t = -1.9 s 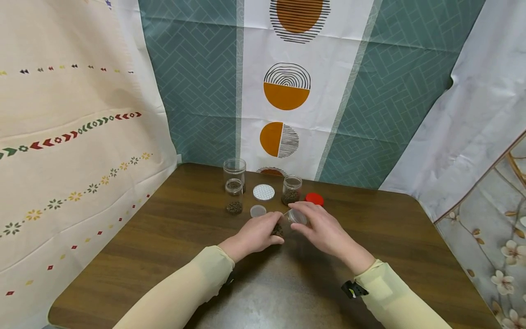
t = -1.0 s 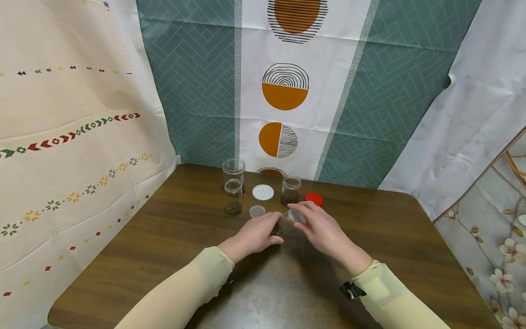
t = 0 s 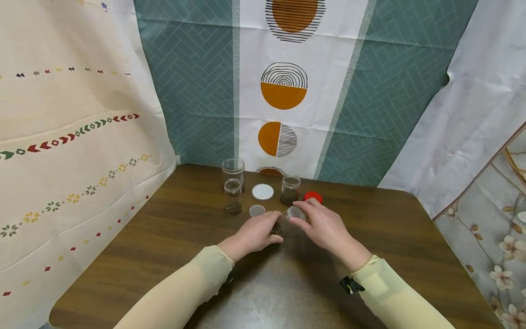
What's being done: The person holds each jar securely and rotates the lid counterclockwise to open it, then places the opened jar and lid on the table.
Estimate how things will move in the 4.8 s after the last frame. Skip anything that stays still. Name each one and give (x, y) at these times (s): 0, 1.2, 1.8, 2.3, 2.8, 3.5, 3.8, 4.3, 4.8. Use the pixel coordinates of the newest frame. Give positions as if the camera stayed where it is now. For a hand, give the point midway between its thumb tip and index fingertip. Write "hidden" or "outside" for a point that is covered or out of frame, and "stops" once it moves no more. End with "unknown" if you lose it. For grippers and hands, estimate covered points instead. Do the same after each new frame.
small translucent jar lid: (296, 215) (295, 217) (295, 215) (295, 216) (295, 215) (297, 214) (301, 212) (314, 210) (316, 213)
right hand: (290, 213) (284, 216) (288, 212) (287, 215) (289, 217) (292, 216) (295, 212) (307, 211) (310, 215)

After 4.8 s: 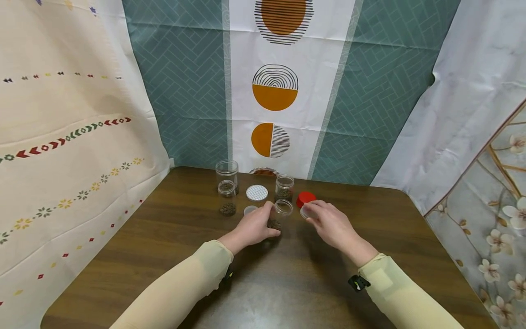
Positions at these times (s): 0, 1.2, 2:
small clear jar with brown contents: (279, 216) (285, 208) (285, 206)
left hand: (275, 223) (282, 214) (283, 212)

